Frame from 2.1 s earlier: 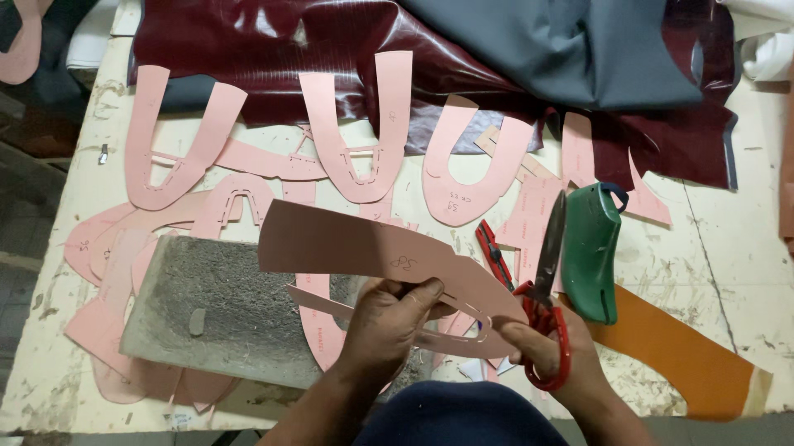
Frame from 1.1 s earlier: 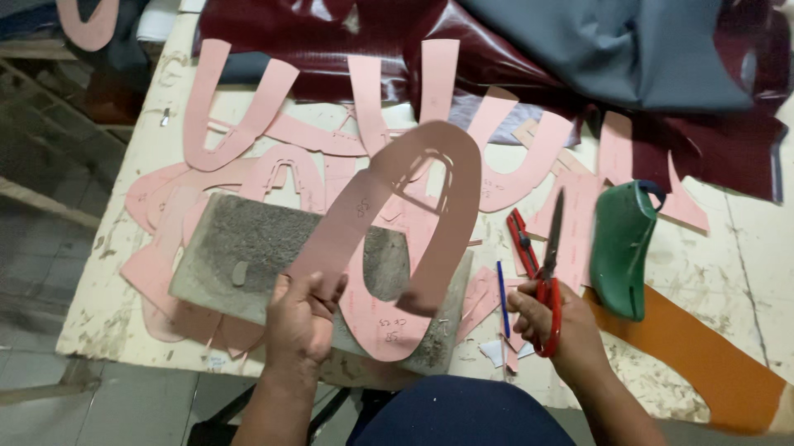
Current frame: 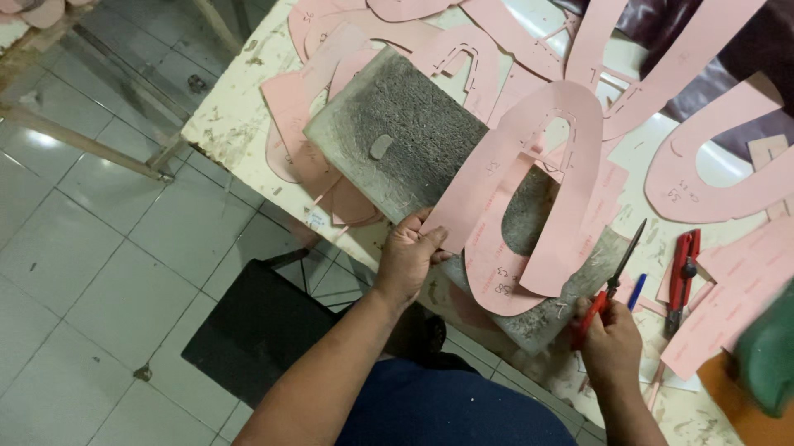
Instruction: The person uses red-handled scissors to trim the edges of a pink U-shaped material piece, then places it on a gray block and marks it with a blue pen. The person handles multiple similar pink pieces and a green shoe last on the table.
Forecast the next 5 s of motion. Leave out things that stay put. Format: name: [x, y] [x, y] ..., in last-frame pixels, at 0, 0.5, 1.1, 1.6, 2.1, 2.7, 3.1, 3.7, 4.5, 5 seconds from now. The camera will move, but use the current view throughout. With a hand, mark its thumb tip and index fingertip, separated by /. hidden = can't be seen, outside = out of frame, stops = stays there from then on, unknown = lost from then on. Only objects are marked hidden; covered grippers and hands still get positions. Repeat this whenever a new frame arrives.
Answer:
red-handled scissors: [612, 287] [587, 297] [598, 360] [618, 349] [637, 345] [599, 283] [617, 315] [596, 365] [586, 244] [583, 248]
pink slotted U-shaped pattern marked 38: [541, 165] [517, 170] [556, 175] [582, 164] [607, 136] [619, 156] [623, 169] [492, 68] [548, 170] [541, 167]
left hand: [443, 231]/[447, 213] [420, 217]/[428, 220] [450, 176]/[456, 173] [457, 163]/[467, 161] [479, 141]/[491, 134] [485, 146]/[494, 143] [477, 166]/[504, 154] [446, 23]/[461, 9] [486, 200]/[499, 193] [485, 179]/[499, 173]
right hand: [583, 302]/[585, 308] [560, 309]/[565, 314] [558, 355]/[574, 358] [581, 351]/[590, 357] [584, 321]/[605, 332] [558, 278]/[583, 279] [565, 293]/[582, 298] [560, 345]/[564, 335] [541, 227]/[555, 228] [535, 231]/[559, 230]

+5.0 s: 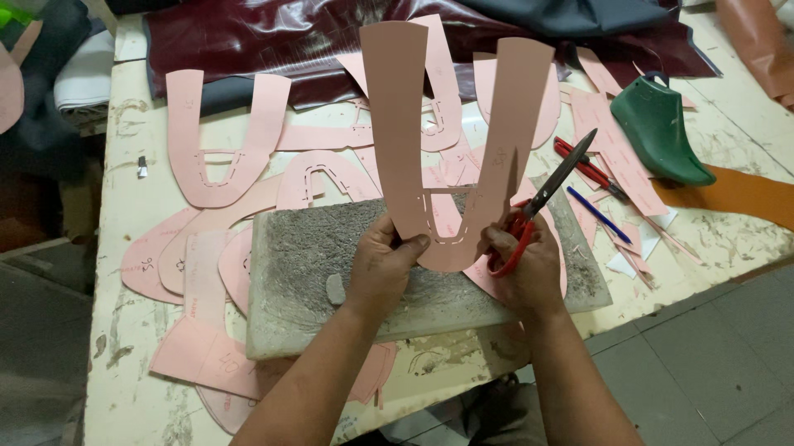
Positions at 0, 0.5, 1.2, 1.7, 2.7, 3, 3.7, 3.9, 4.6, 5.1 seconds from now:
red-handled scissors: [532, 207] [538, 209] [533, 209] [537, 205] [596, 227] [575, 244] [520, 316] [515, 324] stops
pink slotted U-shaped pattern marked 38: [449, 190] [440, 203] [440, 203] [440, 203] [452, 305] [449, 324] [393, 249] [397, 247] [404, 251] [402, 254]
left hand: [426, 234]/[430, 220] [406, 221]/[412, 213] [406, 222]/[412, 210] [406, 224]/[414, 218] [435, 247]/[476, 197] [396, 306]/[390, 305] [333, 299]/[342, 276] [334, 299]/[343, 273] [337, 307]/[342, 272] [338, 310]/[345, 276]
right hand: [494, 230]/[504, 214] [496, 228]/[504, 216] [497, 230]/[505, 216] [498, 229]/[505, 215] [540, 270]/[546, 235] [545, 277]/[552, 246] [505, 354]/[512, 333] [501, 357]/[506, 331] stops

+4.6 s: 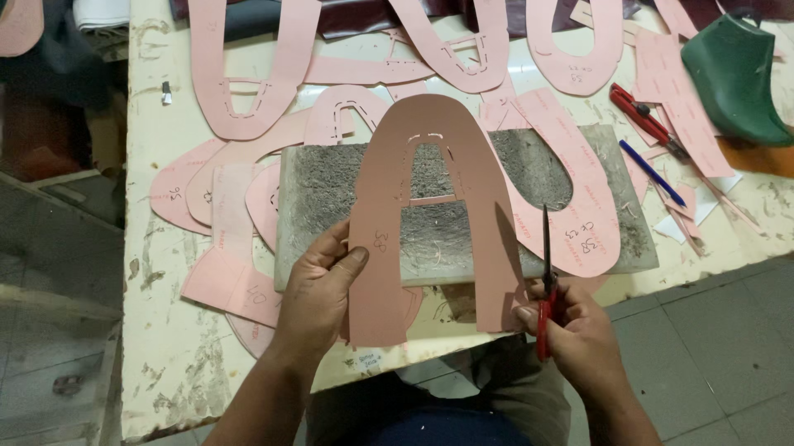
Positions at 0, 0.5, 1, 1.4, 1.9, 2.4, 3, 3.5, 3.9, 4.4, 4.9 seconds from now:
red-handled scissors: [547, 282] [543, 284] [555, 279] [556, 308] [601, 165] [564, 179] [571, 187] [572, 188] [580, 190] [585, 187] [587, 187]
pink slotted U-shaped pattern marked 38: [433, 199] [431, 203] [431, 200] [407, 251] [324, 126] [362, 43] [358, 38] [372, 30] stops
left hand: [362, 250]/[369, 216] [363, 254]/[371, 220] [363, 250]/[378, 233] [341, 249]/[354, 226] [314, 201]/[301, 180] [378, 100]/[379, 88] [375, 89]/[375, 66] [378, 94]/[382, 75] [386, 93]/[388, 75] [384, 92]/[387, 71] [381, 89]/[379, 65]
right hand: [525, 308]/[534, 292] [522, 308]/[530, 295] [530, 307]/[537, 291] [546, 328]/[545, 293] [563, 191]/[580, 181] [541, 206]/[561, 201] [548, 214]/[564, 206] [545, 214]/[569, 203] [551, 216]/[573, 206] [556, 216]/[576, 204] [556, 213]/[580, 201]

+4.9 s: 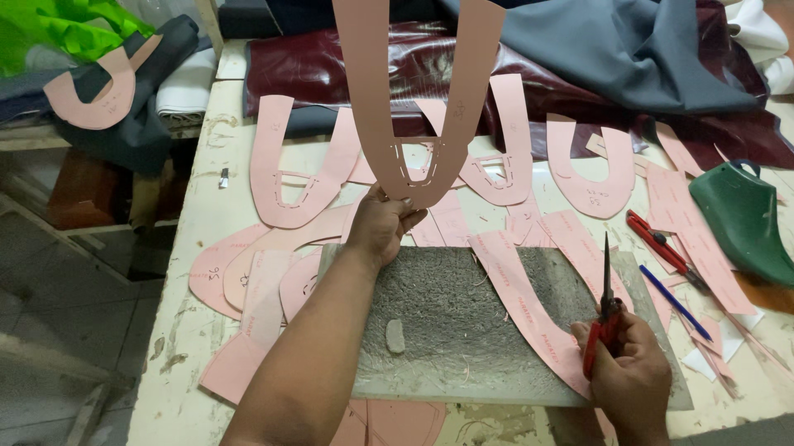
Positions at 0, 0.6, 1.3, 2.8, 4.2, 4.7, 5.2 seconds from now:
red-handled scissors: [608, 304] [606, 304] [606, 305] [609, 305] [606, 302] [594, 296] [589, 297]
pink slotted U-shaped pattern marked 38: [417, 140] [414, 140] [417, 141] [415, 140] [426, 137] [325, 139] [285, 178]
left hand: [415, 192]/[416, 172] [414, 194]/[417, 175] [413, 195]/[416, 175] [414, 193]/[418, 176] [411, 188]/[409, 172] [293, 162]/[295, 153] [260, 199]/[252, 187]
right hand: [578, 327]/[601, 316] [578, 329]/[599, 316] [577, 331]/[600, 318] [578, 331]/[602, 318] [577, 328]/[598, 319] [565, 321]/[586, 313] [561, 323]/[583, 313]

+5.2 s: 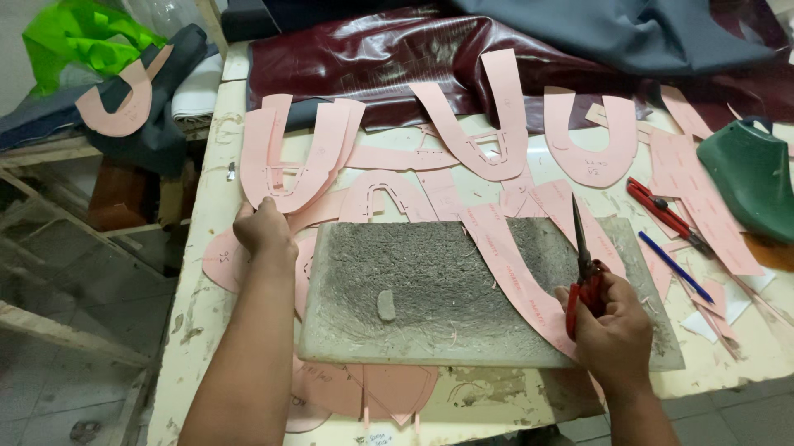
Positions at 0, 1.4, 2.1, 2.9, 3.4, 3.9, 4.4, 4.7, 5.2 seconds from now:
red-handled scissors: [586, 266] [604, 257] [776, 294] outside [606, 257] [574, 292] stops
pink slotted U-shaped pattern marked 40: [485, 138] [470, 117] [388, 320] [398, 320] [429, 321] [501, 316] [517, 376] [547, 298] [544, 299]
pink printed U-shaped piece marked 38: [556, 320] [556, 320] [556, 320] [622, 279] [524, 175] stops
pink slotted U-shaped pattern with handwritten label: [341, 387] [341, 387] [341, 387] [341, 387] [341, 387] [341, 387] [341, 387] [331, 365] [329, 364]
left hand: [266, 189]/[259, 179] [431, 90]/[436, 101] [306, 290]/[319, 274] [327, 295]/[328, 279] [362, 289]/[367, 276] [412, 311]/[411, 303] [429, 330]/[440, 311] [277, 307]/[258, 285] [250, 300]/[241, 285]
right hand: [560, 293]/[583, 283] [542, 303]/[563, 293] [657, 279]/[656, 271] [680, 330]/[699, 330] [620, 271]/[647, 264] [597, 307]/[599, 281] [595, 362]/[589, 330] [604, 310]/[608, 304] [604, 315]/[609, 294]

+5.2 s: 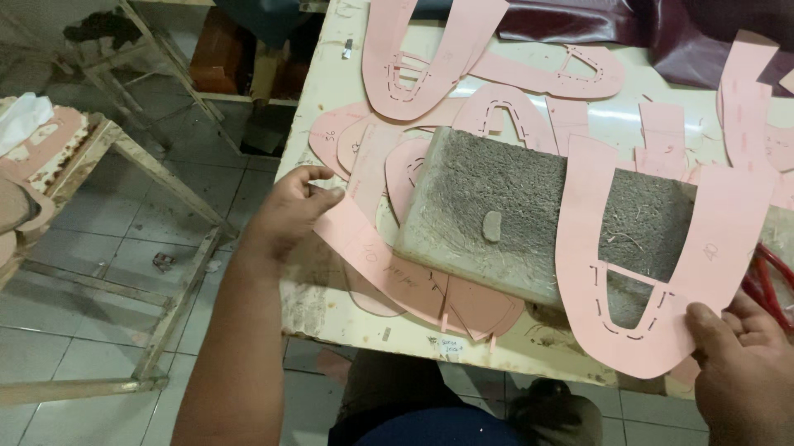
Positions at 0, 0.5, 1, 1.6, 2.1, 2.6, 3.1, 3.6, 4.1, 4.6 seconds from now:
pink slotted U-shaped pattern marked 40: [633, 275] [630, 274] [628, 276] [628, 276] [628, 276] [628, 276] [628, 276] [628, 276] [610, 275] [559, 315]
pink slotted U-shaped pattern with handwritten label: [391, 270] [392, 271] [375, 281] [389, 286] [387, 281] [382, 284] [384, 288] [349, 271] stops
pale pink printed U-shaped piece marked 40: [368, 186] [368, 186] [368, 186] [364, 285] [362, 276] [315, 282] [144, 216] [532, 298] [608, 320] [553, 356]
left hand: [341, 187]/[331, 172] [385, 269]/[384, 258] [341, 241]/[330, 207] [351, 251]/[350, 237] [354, 237]/[348, 222] [282, 238]/[290, 218] [60, 222]/[39, 201] [462, 281]/[472, 271] [534, 322]/[542, 326] [493, 353]/[512, 348]
right hand: [703, 309]/[714, 291] [695, 305]/[709, 290] [528, 361]/[543, 336] [417, 355]/[431, 306] [423, 343]/[436, 311] [424, 342]/[441, 318] [426, 345]/[440, 312] [578, 343]/[573, 330] [618, 359]/[624, 344] [585, 402]/[580, 391]

